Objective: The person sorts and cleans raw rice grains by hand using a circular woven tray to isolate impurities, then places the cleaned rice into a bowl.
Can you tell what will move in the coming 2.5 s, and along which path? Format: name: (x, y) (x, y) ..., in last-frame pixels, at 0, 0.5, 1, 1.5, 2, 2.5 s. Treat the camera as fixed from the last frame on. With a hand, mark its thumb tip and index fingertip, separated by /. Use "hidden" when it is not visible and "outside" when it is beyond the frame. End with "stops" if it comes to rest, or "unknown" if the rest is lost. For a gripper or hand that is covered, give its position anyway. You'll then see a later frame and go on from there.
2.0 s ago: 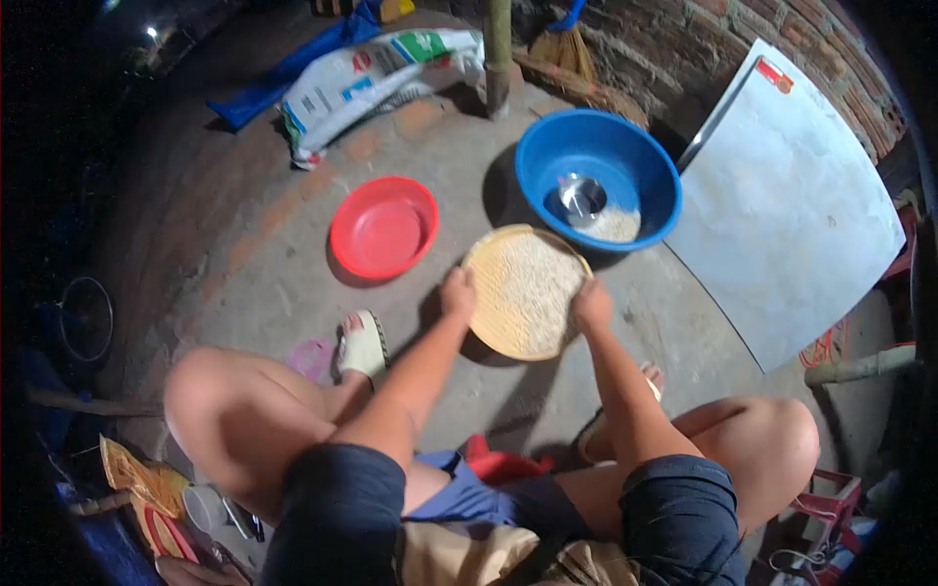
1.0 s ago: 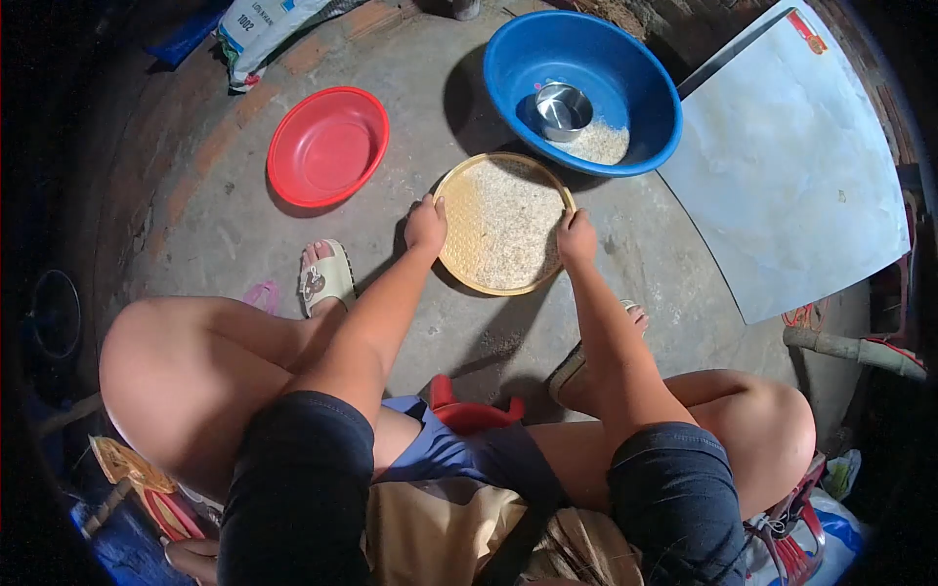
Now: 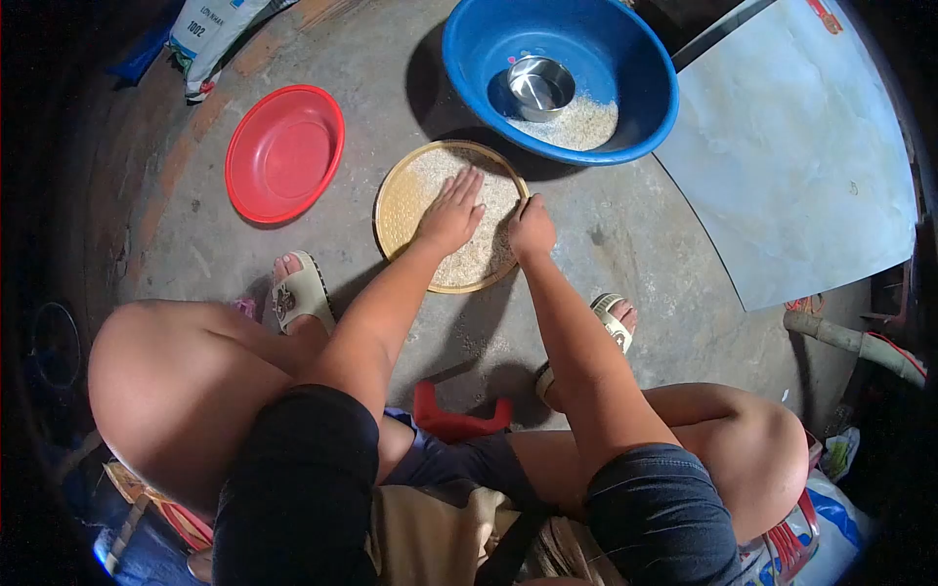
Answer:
right hand: (524, 202)/(530, 208) (520, 207)/(531, 210) (474, 182)/(454, 191) (464, 189)/(448, 198) (465, 200)/(455, 208) (447, 163)/(466, 178)

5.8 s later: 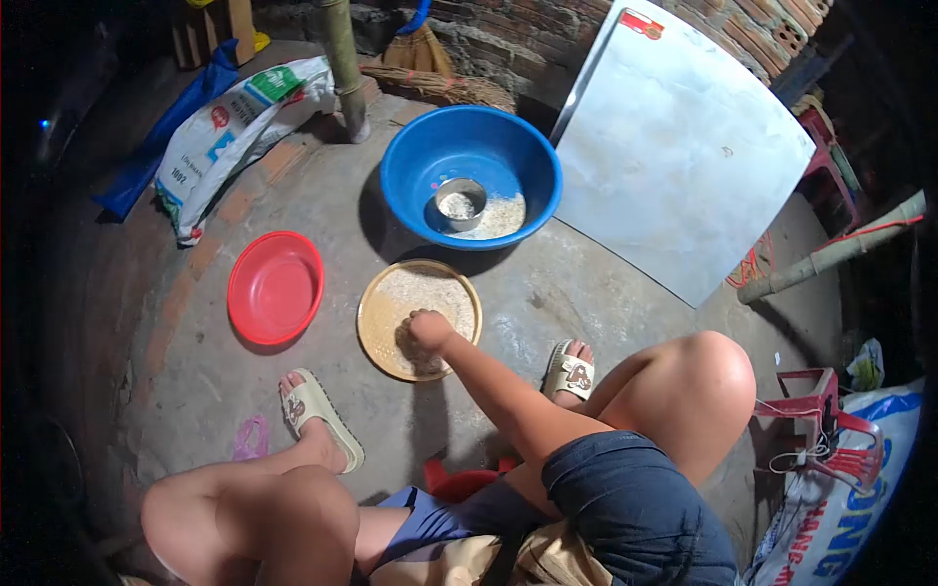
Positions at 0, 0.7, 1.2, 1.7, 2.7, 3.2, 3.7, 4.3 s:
right hand: (413, 338)/(413, 333) (437, 289)/(437, 293) (434, 290)/(423, 298) (465, 280)/(453, 288) (464, 288)/(456, 301) (434, 291)/(434, 300) (462, 165)/(463, 169) (397, 275)/(395, 263)

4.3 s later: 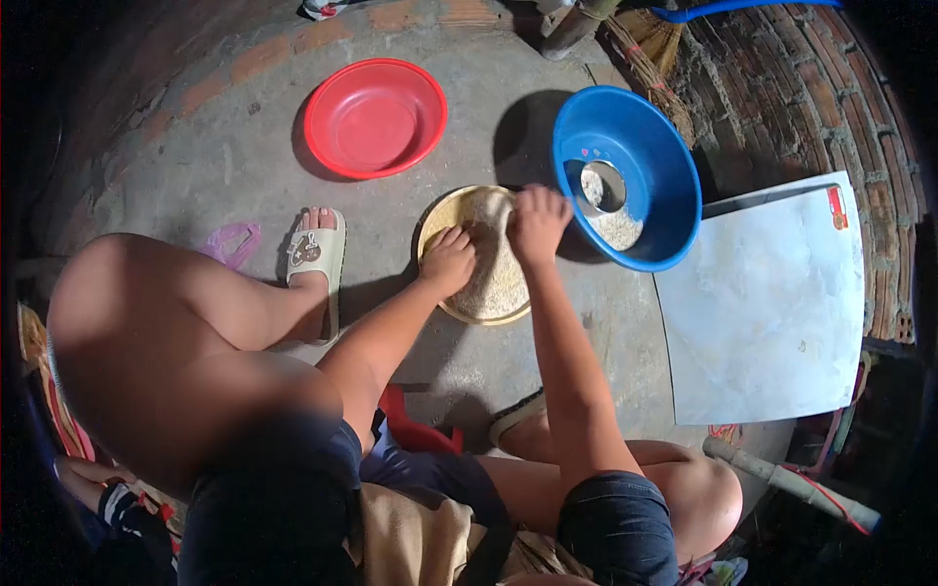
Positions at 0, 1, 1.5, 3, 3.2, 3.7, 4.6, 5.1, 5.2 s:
left hand: (473, 260)/(470, 249) (454, 213)/(472, 220) (480, 216)/(492, 222) (474, 223)/(485, 227) (459, 216)/(470, 220) (465, 232)/(476, 237) (475, 259)/(476, 229) (473, 270)/(477, 237) (468, 272)/(465, 250)
right hand: (519, 210)/(527, 199) (473, 298)/(477, 280) (485, 252)/(491, 240) (484, 256)/(494, 243) (489, 295)/(498, 276) (495, 262)/(497, 256) (524, 249)/(513, 253) (512, 246)/(504, 250) (512, 220)/(509, 225)

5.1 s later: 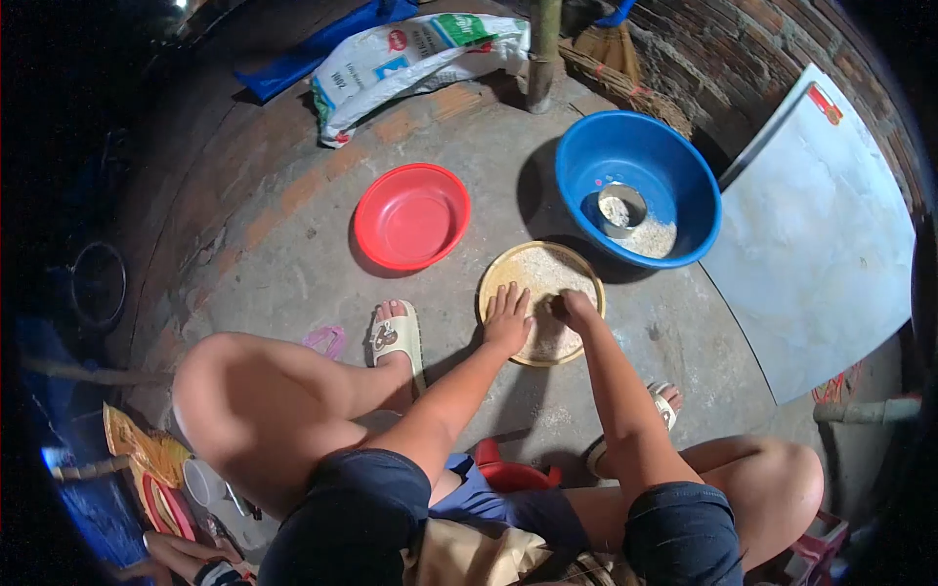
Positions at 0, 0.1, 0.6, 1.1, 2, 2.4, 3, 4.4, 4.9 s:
left hand: (530, 318)/(525, 289) (527, 322)/(520, 304) (528, 305)/(521, 283) (500, 275)/(516, 278) (503, 284)/(521, 291) (504, 275)/(519, 278) (531, 290)/(521, 278) (522, 279)/(534, 283) (522, 280)/(536, 284)
right hand: (559, 288)/(553, 293) (549, 264)/(547, 270) (618, 222)/(630, 200) (555, 318)/(556, 312) (555, 302)/(558, 296) (571, 301)/(567, 307) (586, 264)/(578, 270) (547, 325)/(551, 313) (532, 303)/(528, 284)

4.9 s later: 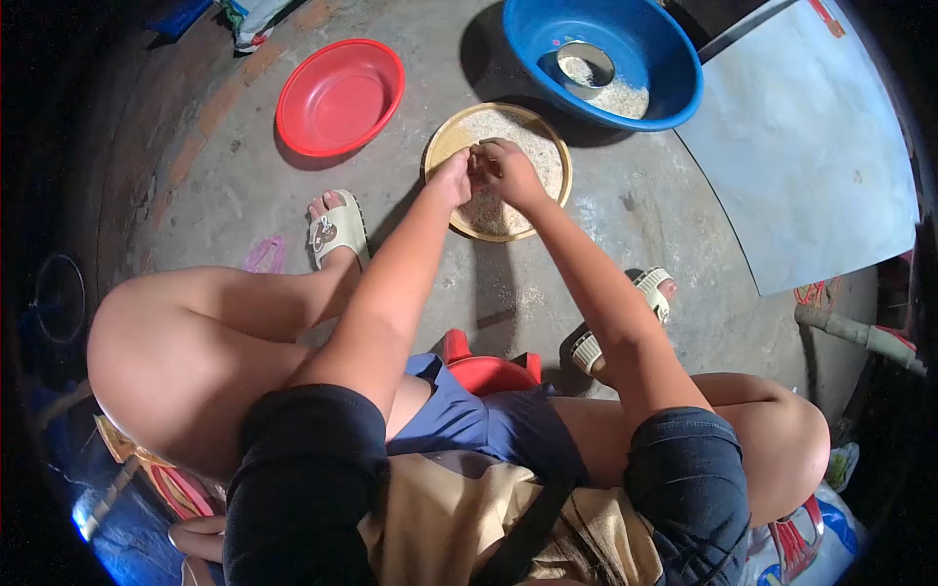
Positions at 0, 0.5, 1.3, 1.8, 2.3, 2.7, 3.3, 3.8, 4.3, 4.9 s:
left hand: (472, 146)/(490, 150) (441, 151)/(456, 154) (498, 145)/(505, 152) (490, 137)/(475, 117) (487, 168)/(492, 134) (505, 155)/(498, 126) (517, 204)/(520, 186) (479, 209)/(488, 202) (484, 214)/(490, 206) (530, 176)/(526, 148)
right hand: (487, 169)/(479, 147) (482, 231)/(467, 215) (515, 135)/(495, 145) (529, 117)/(524, 125) outside/(617, 11) (559, 69)/(583, 61) (494, 127)/(498, 122) (530, 161)/(531, 163) (523, 167)/(522, 174) (559, 156)/(542, 157)

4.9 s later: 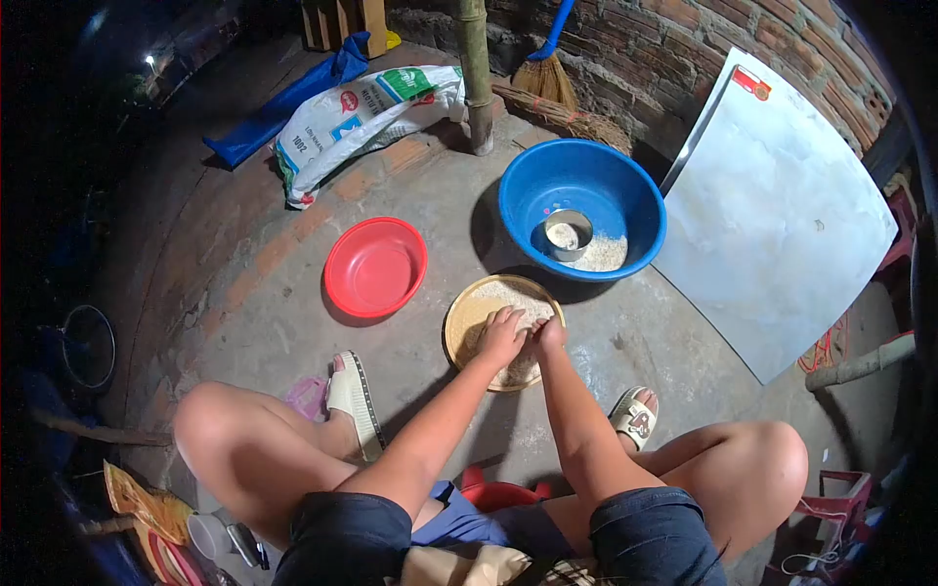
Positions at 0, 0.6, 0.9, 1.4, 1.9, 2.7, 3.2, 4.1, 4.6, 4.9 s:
left hand: (526, 334)/(522, 312) (505, 344)/(506, 340) (531, 334)/(531, 324) (494, 350)/(492, 348) (519, 322)/(512, 313) (521, 331)/(515, 319) (492, 341)/(492, 338) (504, 344)/(501, 342) (501, 347)/(495, 329) (499, 344)/(496, 340)
right hand: (552, 314)/(537, 317) (545, 312)/(539, 329) (538, 310)/(521, 317) (548, 312)/(541, 321) (544, 302)/(530, 308) (535, 305)/(524, 316) (548, 308)/(538, 319) stops

